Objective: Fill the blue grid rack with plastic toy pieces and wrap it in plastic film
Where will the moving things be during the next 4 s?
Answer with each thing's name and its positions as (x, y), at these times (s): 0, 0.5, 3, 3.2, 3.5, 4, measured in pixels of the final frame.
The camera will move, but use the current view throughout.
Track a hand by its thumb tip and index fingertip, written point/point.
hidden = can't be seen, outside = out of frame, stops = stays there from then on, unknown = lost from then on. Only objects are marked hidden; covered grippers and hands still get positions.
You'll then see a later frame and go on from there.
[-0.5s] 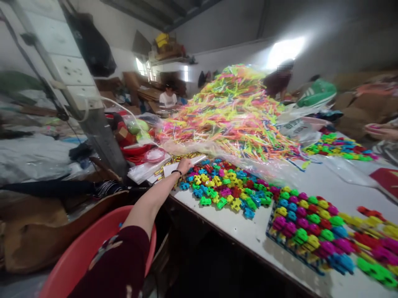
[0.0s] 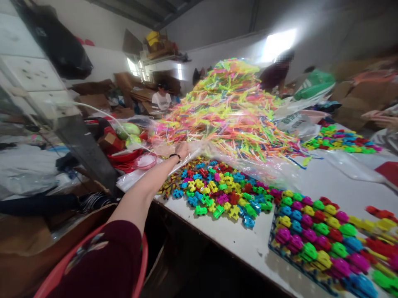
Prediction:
blue grid rack filled with colorful toys: (318, 240) (318, 240) (318, 240) (318, 240) (318, 240) (290, 276)
clear plastic film bag: (194, 151) (212, 136) (333, 182) (315, 182) (317, 183) (317, 204)
left hand: (194, 148)/(190, 150) (207, 101)/(205, 111) (296, 174)/(292, 171) (290, 179)/(280, 176) (291, 179)/(280, 185) (282, 206)/(282, 215)

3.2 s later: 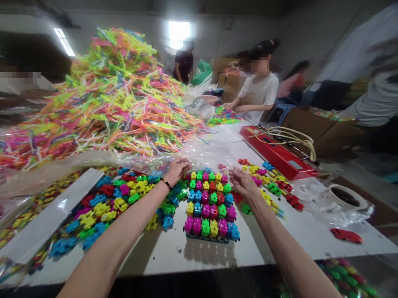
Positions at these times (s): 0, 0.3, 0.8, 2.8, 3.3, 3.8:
blue grid rack filled with colorful toys: (210, 205) (210, 205) (213, 237) hidden hidden outside
clear plastic film bag: (208, 157) (209, 159) (209, 178) hidden hidden (200, 285)
left hand: (193, 161)/(187, 161) (193, 162)/(188, 170) (185, 196)/(190, 201) unknown
right hand: (229, 169)/(235, 169) (229, 172)/(234, 183) (236, 210)/(237, 219) unknown

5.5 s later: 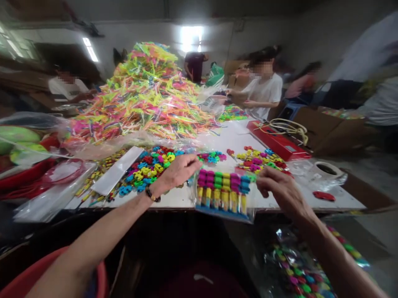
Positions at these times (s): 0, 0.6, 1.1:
blue grid rack filled with colorful toys: (223, 195) (237, 168) (238, 151)
clear plastic film bag: (224, 184) (246, 139) (241, 139)
right hand: (258, 182)/(266, 192) (276, 115)/(297, 124) (260, 123)/(261, 131)

